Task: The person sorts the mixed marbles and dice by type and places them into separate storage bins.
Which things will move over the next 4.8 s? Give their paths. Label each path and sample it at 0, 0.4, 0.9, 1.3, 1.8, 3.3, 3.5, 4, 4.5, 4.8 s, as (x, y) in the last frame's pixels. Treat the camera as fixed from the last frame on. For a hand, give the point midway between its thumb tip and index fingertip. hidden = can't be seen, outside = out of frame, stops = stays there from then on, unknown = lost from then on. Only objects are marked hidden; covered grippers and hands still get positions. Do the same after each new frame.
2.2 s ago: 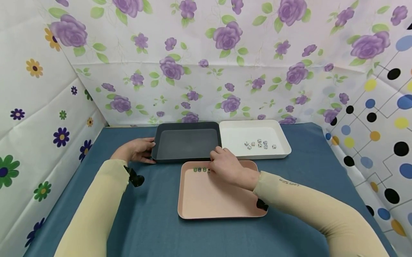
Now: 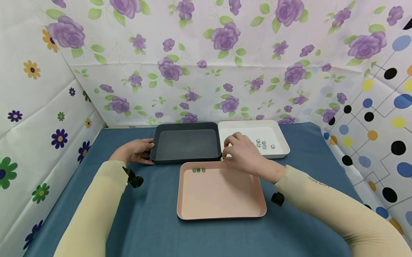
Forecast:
small white die: (223, 159) (230, 148) (241, 134) (246, 129) (245, 131) (240, 148) stops
right hand: (221, 159) (230, 147) (241, 134) (246, 130) (244, 132) (234, 138) (231, 138) (226, 140) (217, 146) (213, 151)

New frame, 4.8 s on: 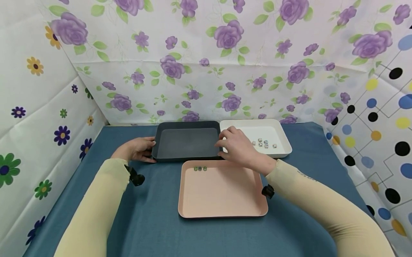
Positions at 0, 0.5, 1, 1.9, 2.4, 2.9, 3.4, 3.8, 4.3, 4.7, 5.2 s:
green glass marble: (205, 168) (205, 168) (205, 168) (205, 168) (204, 169) (208, 170) hidden hidden hidden (216, 157) (222, 145)
right hand: (215, 150) (210, 157) (205, 163) (204, 165) (203, 164) (207, 166) (209, 167) (209, 167) (213, 163) (215, 155) (221, 144)

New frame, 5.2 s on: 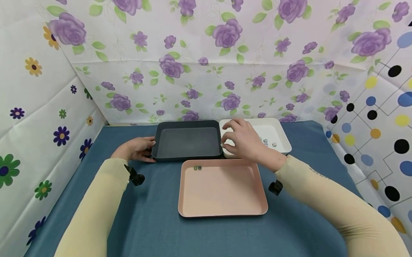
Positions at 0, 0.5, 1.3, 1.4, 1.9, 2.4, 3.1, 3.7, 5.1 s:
green glass marble: (221, 144) (221, 132) (218, 126) (218, 126) (216, 134) (216, 136) (217, 147) (217, 147) hidden
right hand: (221, 144) (220, 132) (217, 126) (217, 127) (214, 134) (214, 136) (215, 136) (214, 136) (206, 144)

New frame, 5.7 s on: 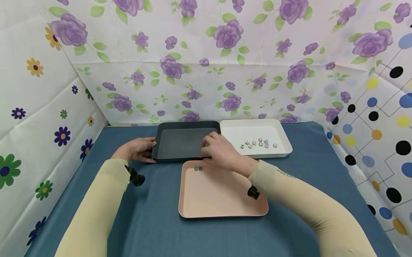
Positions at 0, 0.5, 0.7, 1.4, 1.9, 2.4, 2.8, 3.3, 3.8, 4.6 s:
blue glass marble: (200, 168) (200, 168) (200, 168) (201, 169) (204, 170) (201, 167) (202, 162) (203, 153) (205, 139) (209, 129)
right hand: (200, 159) (198, 165) (198, 166) (198, 167) (202, 166) (200, 164) (201, 160) (202, 152) (204, 140) (208, 129)

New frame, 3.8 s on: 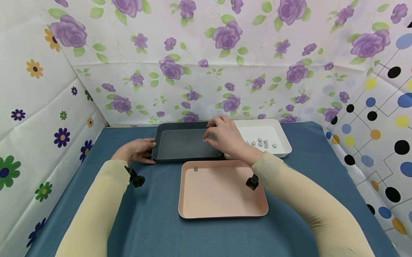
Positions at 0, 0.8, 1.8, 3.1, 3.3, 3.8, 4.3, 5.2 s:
blue glass marble: (205, 140) (208, 129) (211, 137) hidden hidden hidden hidden hidden
right hand: (203, 140) (207, 130) (209, 137) (211, 140) (211, 139) (210, 139) (206, 143) (196, 159)

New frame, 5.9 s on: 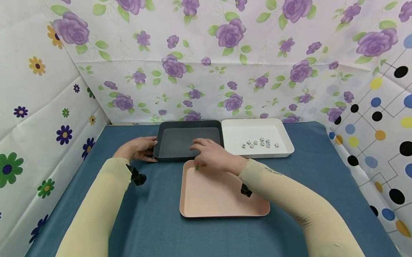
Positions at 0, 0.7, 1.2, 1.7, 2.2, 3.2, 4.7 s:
green glass marble: (197, 168) (197, 168) (198, 168) (198, 165) (203, 151) (212, 129) hidden
right hand: (196, 166) (195, 167) (196, 165) (198, 164) (201, 150) (211, 129) (212, 141)

